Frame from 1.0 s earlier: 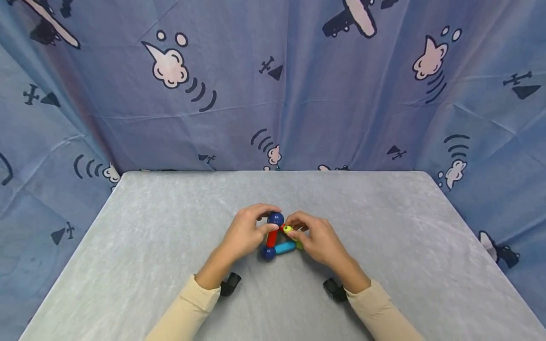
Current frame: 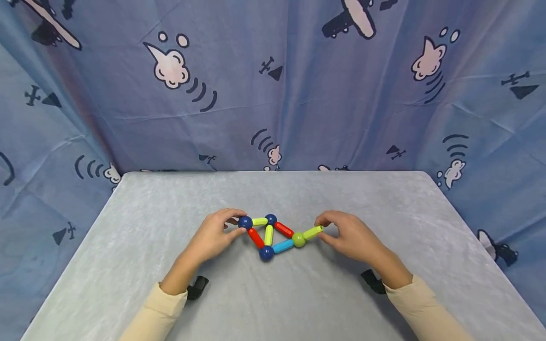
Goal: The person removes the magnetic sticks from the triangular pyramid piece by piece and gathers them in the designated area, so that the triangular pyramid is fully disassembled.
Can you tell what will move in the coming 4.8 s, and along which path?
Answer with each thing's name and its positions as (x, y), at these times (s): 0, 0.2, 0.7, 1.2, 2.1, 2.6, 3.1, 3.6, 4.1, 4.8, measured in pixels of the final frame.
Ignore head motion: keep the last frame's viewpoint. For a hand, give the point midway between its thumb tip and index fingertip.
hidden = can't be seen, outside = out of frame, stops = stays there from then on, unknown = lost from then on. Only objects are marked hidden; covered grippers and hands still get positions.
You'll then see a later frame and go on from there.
magnetic stick and ball structure: (280, 237) (280, 237) (281, 237) (282, 237) (280, 241) (280, 242) (281, 242) (281, 242) (281, 248) (277, 252)
dark blue magnetic ball: (245, 224) (242, 226) (240, 233) stops
left hand: (257, 223) (253, 226) (251, 235) stops
right hand: (325, 232) (330, 237) (330, 242) (326, 232) (260, 227) (259, 231) (260, 231) (260, 228) (263, 237) (258, 240)

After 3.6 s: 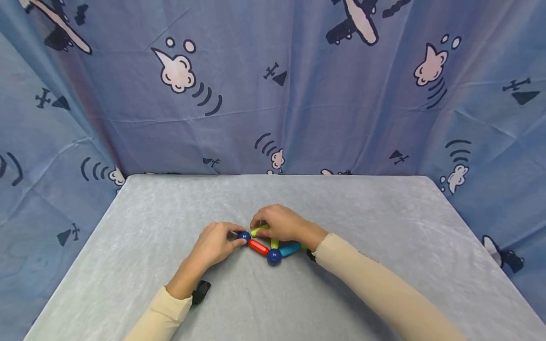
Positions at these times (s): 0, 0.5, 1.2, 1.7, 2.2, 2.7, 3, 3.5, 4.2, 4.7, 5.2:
magnetic stick and ball structure: (284, 245) (284, 252) (279, 255) (280, 254) (280, 255) (286, 243) (286, 243) (289, 240) stops
dark blue magnetic ball: (244, 238) (244, 238) (243, 238) (242, 238) (243, 238) (243, 238) (244, 238) (243, 239) (244, 233) (234, 206) (235, 200)
left hand: (256, 236) (256, 236) (256, 236) (256, 236) (256, 236) (255, 236) (256, 236) (255, 237) (255, 233) (247, 206) (248, 201)
right hand: (263, 232) (266, 240) (261, 243) (261, 243) (261, 246) (282, 237) (307, 239) (314, 241) stops

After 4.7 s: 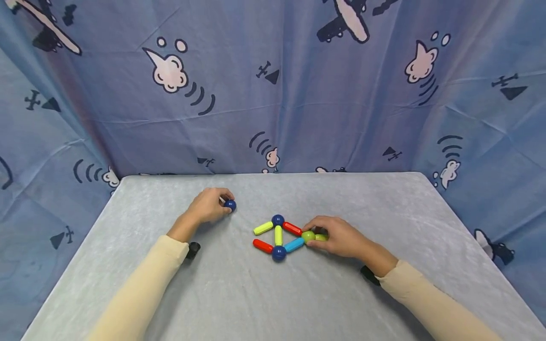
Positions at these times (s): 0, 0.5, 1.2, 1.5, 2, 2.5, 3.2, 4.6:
lime green magnetic stick: (263, 227) (263, 227) (263, 227) (263, 227) (264, 227) (264, 227) (260, 229) (233, 215)
left hand: (243, 205) (244, 200) (247, 195) (265, 209) (276, 229) (275, 227) (270, 228) (240, 216)

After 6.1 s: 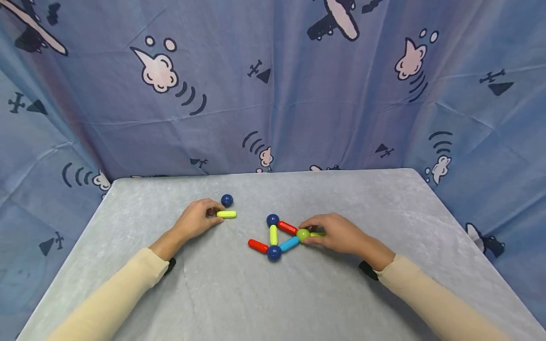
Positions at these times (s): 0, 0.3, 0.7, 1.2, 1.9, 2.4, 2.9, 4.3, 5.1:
red magnetic stick: (258, 245) (258, 246) (257, 245) (259, 245) (259, 243) (259, 243) (258, 244) (251, 242) (226, 224)
left hand: (234, 215) (233, 211) (258, 227) (275, 245) (274, 244) (274, 243) (271, 245) (256, 243) (232, 226)

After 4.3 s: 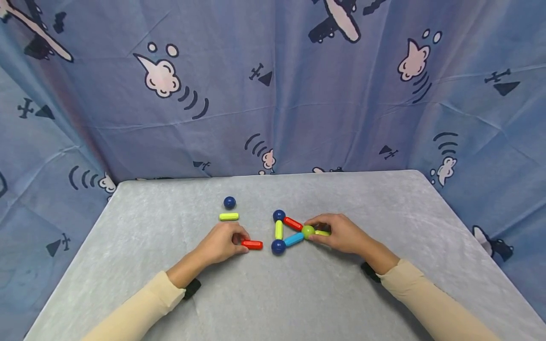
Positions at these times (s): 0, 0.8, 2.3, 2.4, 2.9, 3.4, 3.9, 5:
magnetic stick and ball structure: (288, 232) (288, 231) (289, 231) (289, 231) (288, 232) (289, 232) (288, 238) (291, 246)
red magnetic stick: (253, 244) (228, 226) stops
dark blue magnetic ball: (279, 216) (279, 216) (278, 215) (278, 216) (279, 216) (279, 216) (273, 224) (272, 230)
left hand: (258, 246) (234, 228) (232, 223) (231, 223) (231, 223) (234, 220) (264, 230) (283, 230)
right hand: (315, 232) (314, 232) (315, 232) (314, 232) (315, 233) (314, 233) (313, 232) (290, 232)

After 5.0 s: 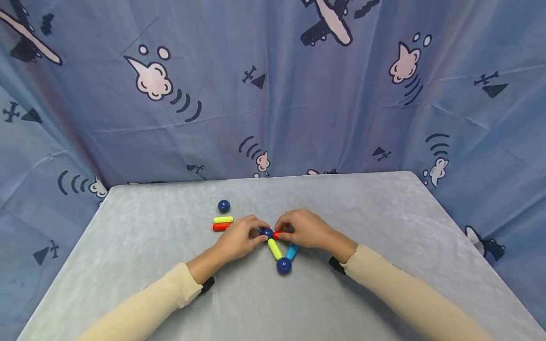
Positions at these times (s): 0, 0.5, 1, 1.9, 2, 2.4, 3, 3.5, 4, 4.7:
magnetic stick and ball structure: (286, 249) (286, 248) (285, 246) (293, 242) (293, 242) (290, 243) (304, 236) (304, 236) (276, 247) (286, 243)
dark blue magnetic ball: (267, 233) (267, 233) (264, 235) (241, 251) stops
left hand: (278, 233) (278, 233) (274, 235) (254, 250) stops
right hand: (285, 235) (287, 236) (305, 234) (315, 236) (315, 236) (298, 240) (261, 249) (262, 250) (273, 244) (285, 247)

